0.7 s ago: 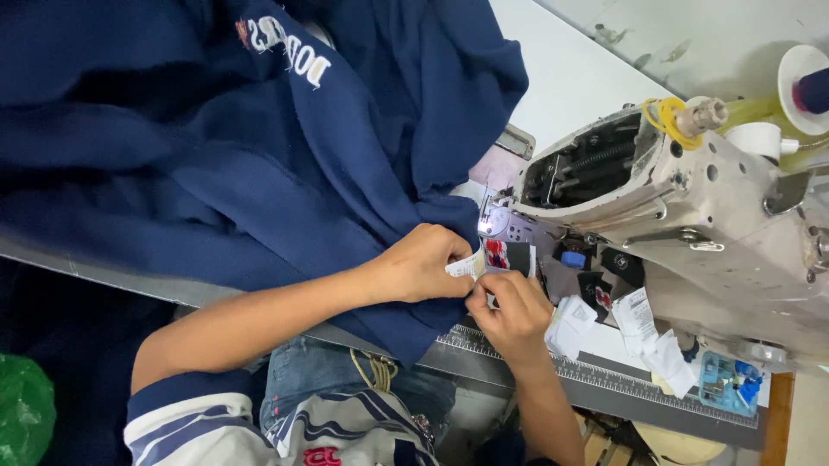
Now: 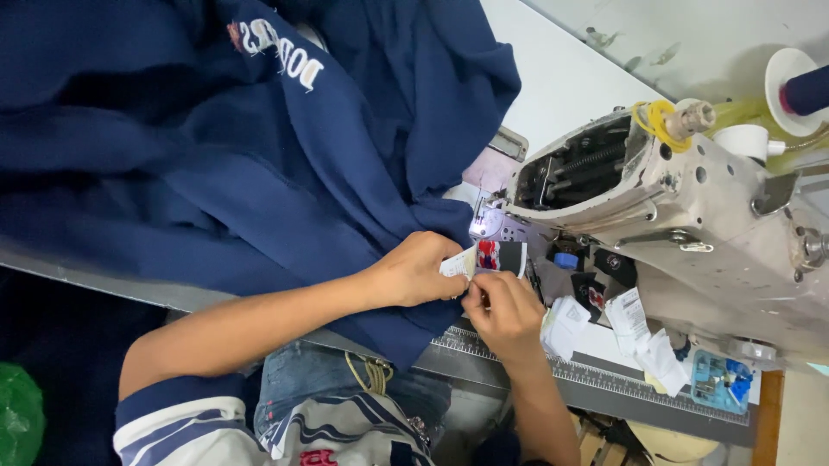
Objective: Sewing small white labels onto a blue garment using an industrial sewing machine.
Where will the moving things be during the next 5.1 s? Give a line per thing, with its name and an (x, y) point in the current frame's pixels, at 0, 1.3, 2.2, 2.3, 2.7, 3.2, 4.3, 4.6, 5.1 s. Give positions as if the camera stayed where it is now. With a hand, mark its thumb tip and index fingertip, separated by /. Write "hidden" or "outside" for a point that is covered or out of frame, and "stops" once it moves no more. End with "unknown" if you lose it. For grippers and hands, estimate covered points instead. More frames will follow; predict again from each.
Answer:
small white label with black and red tag: (464, 263) (469, 267) (468, 271) (468, 273) (466, 274) (464, 273) (465, 275) stops
left hand: (464, 276)/(457, 277) (464, 290)/(469, 277) (462, 286)/(461, 280) (462, 287)/(461, 282) (466, 286)/(463, 283) (465, 288)/(462, 282) stops
right hand: (477, 275)/(472, 282) (488, 283)/(481, 283) (496, 287)/(491, 290) (487, 287)/(484, 287) (480, 281)/(475, 288) (483, 282)/(475, 287) (480, 286)/(477, 291) stops

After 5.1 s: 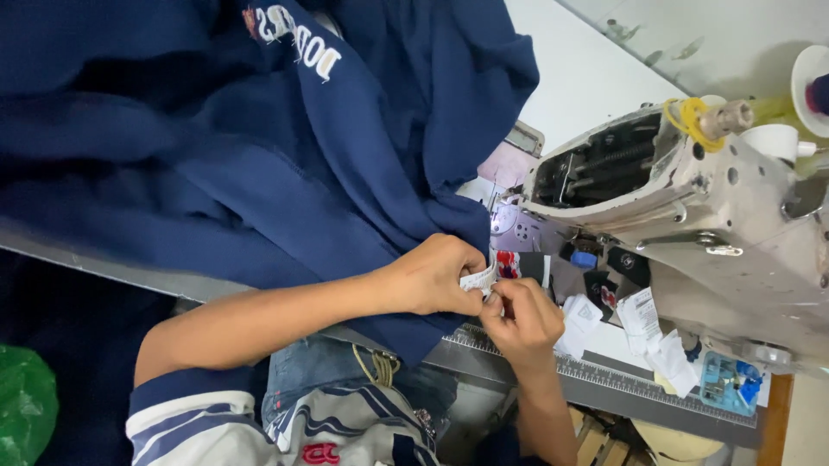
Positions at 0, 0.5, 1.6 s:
left hand: (480, 292)/(473, 289) (473, 291)/(469, 284) (445, 300)/(448, 299)
right hand: (501, 284)/(493, 291) (500, 296)/(499, 284) (490, 366)/(495, 360)

